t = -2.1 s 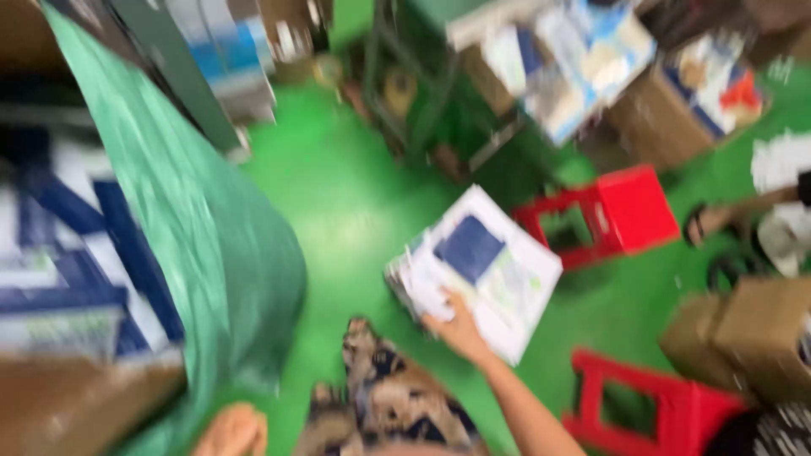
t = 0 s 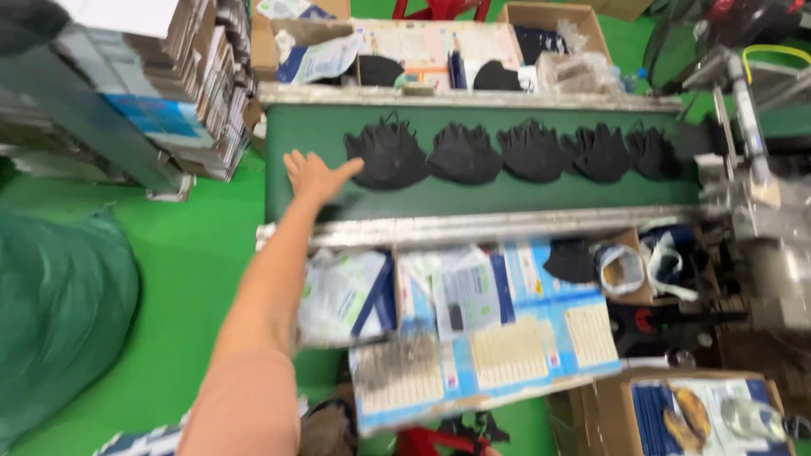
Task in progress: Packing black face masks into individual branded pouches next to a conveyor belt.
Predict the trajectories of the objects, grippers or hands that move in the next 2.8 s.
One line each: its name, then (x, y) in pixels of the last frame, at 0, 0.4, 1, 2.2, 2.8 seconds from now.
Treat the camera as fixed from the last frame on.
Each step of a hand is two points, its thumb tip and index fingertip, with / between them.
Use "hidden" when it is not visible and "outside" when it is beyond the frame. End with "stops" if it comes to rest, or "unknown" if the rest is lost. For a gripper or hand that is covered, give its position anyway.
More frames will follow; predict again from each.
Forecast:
stack of black masks: (387, 156) (391, 170) (403, 171) (366, 178) (344, 199)
left hand: (360, 166)/(310, 158) (387, 189)/(362, 173) (366, 212)/(319, 174) (378, 202)/(363, 192) (336, 230)/(336, 208)

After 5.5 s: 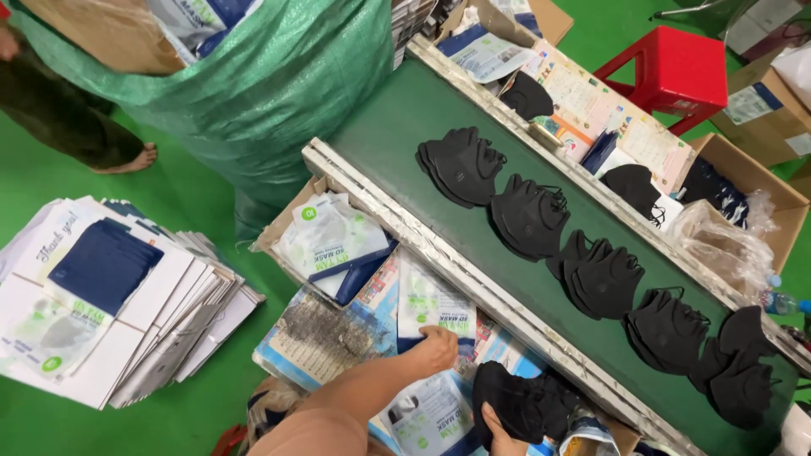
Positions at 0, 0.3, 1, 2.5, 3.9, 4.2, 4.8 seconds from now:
stack of black masks: hidden (524, 414) (526, 393) hidden hidden hidden hidden
stack of black masks: (460, 166) (460, 166) (460, 166) (460, 166) (460, 166) (460, 166) (425, 112)
white and navy mask pouch: (436, 310) (441, 315) (458, 342) (413, 368) (339, 235) (320, 16) outside
left hand: (448, 354)/(445, 338) (454, 351)/(453, 344) (476, 380)/(472, 377) (405, 349)/(405, 342) (339, 193)/(334, 192) outside/(274, 3) (329, 166)/(332, 162)

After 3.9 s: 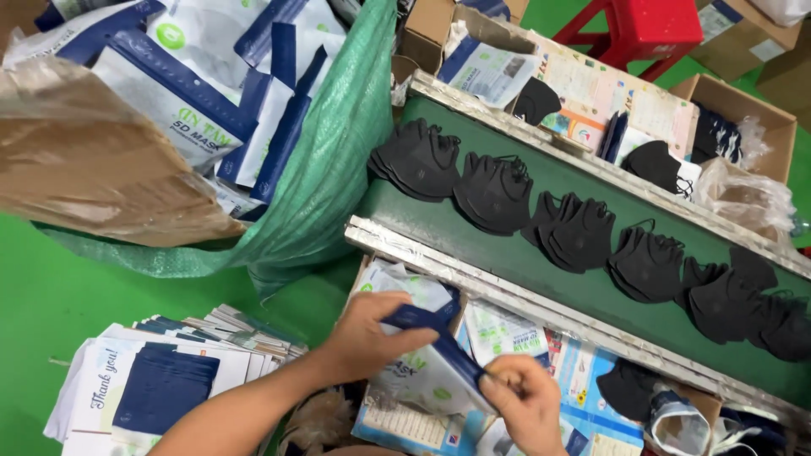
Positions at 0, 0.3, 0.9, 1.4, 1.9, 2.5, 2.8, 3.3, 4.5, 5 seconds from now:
stack of black masks: (416, 160) (416, 160) (429, 142) (439, 215) (445, 236) (463, 247) (471, 292) (446, 433) (555, 422) (554, 425)
white and navy mask pouch: (431, 361) (329, 120) outside outside outside outside hidden hidden hidden hidden
white and navy mask pouch: (507, 336) (507, 336) (507, 336) (507, 336) (507, 336) (507, 336) (507, 336) (507, 336) (482, 361) (511, 401)
left hand: (430, 334)/(420, 330) (286, 153)/(290, 143) (378, 268)/(376, 258) (437, 230)/(430, 204) (440, 252)/(440, 212) (444, 260)/(453, 236) (432, 292)/(461, 279) (416, 425)/(439, 397) (485, 388)/(490, 382) (535, 433)/(529, 433)
right hand: (488, 374)/(493, 352) (420, 208)/(446, 168) (417, 173)/(422, 142) (465, 244)/(477, 202) (450, 257)/(461, 236) (455, 260)/(474, 236) (464, 289)/(474, 259) (447, 429)/(451, 399) (524, 419)/(521, 404) (526, 418)/(518, 406)

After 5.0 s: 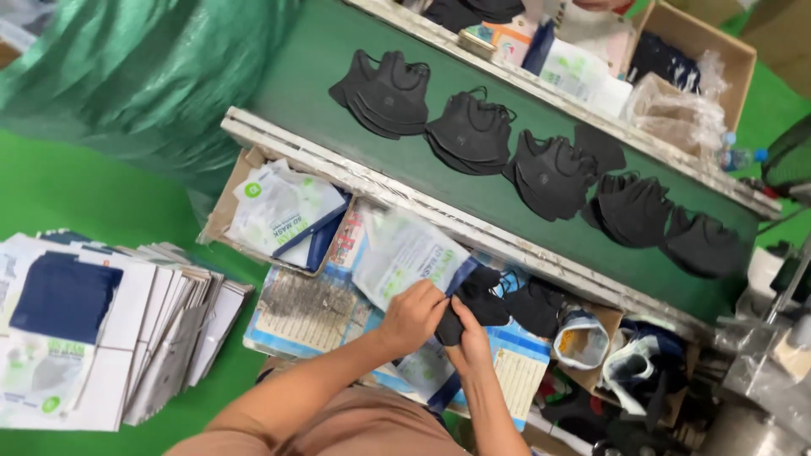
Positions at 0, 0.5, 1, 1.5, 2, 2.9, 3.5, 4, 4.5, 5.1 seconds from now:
stack of black masks: (384, 92) (384, 92) (384, 92) (384, 92) (384, 92) (384, 92) (384, 92) (384, 92) (326, 50) (367, 215)
white and navy mask pouch: (412, 262) (430, 307) (448, 345) (432, 391) (430, 375) (421, 360) (394, 330) (295, 224) outside hidden
left hand: (444, 302)/(437, 302) (462, 342)/(456, 323) (458, 338)/(456, 328) (459, 367)/(459, 353) (453, 340)/(450, 327) (446, 339)/(442, 320) (418, 302)/(414, 291) (318, 202)/(314, 194) (145, 83)/(121, 52) (348, 224)/(350, 211)
right hand: (452, 307)/(448, 299) (457, 326)/(460, 315) (468, 346)/(470, 334) (464, 363)/(466, 356) (468, 359)/(473, 338) (465, 351)/(468, 339) (448, 345)/(450, 334) (400, 266)/(403, 274) (284, 77)/(302, 28) (396, 233)/(414, 201)

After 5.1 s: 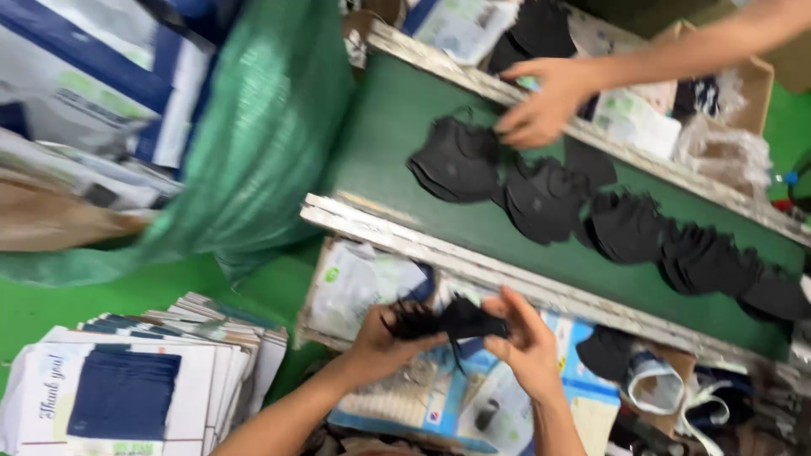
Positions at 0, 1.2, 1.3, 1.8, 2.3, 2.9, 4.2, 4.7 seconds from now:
stack of black masks: (446, 322) (495, 434) (509, 444) (523, 382) (544, 373) (529, 414) hidden hidden
white and navy mask pouch: (483, 327) (483, 327) (483, 327) (472, 313) (475, 331) (508, 388) (528, 447) (530, 446)
left hand: (437, 345)/(432, 324) (448, 424)/(477, 403) (463, 425)/(494, 410) (471, 353)/(472, 344) (485, 361)/(488, 358) (521, 413)/(514, 403) (563, 446)/(553, 431) outside/(547, 454)
right hand: (481, 343)/(493, 301) (468, 419)/(470, 384) (479, 421)/(478, 384) (517, 399)/(524, 369) (508, 383)/(508, 372) (501, 406)/(500, 387) (542, 450)/(540, 434) outside/(544, 452)

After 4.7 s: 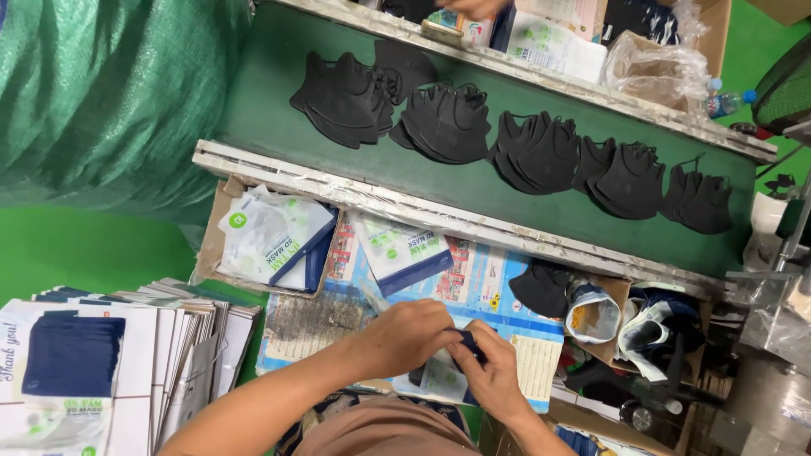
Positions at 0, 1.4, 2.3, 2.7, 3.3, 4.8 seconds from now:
stack of black masks: (444, 123) (444, 123) (444, 123) (444, 123) (451, 115) (353, 111)
white and navy mask pouch: (437, 377) (437, 353) (444, 348) (434, 345) hidden hidden
left hand: (452, 341)/(442, 337) (400, 297)/(401, 287) (456, 334)/(452, 330) (413, 291)/(413, 284) (232, 200)/(226, 192) (316, 146)/(337, 111)
right hand: (449, 348)/(455, 345) (468, 347)/(480, 352) (470, 361)/(473, 359) (469, 354)/(470, 324) (410, 142)/(447, 90) (374, 141)/(374, 114)

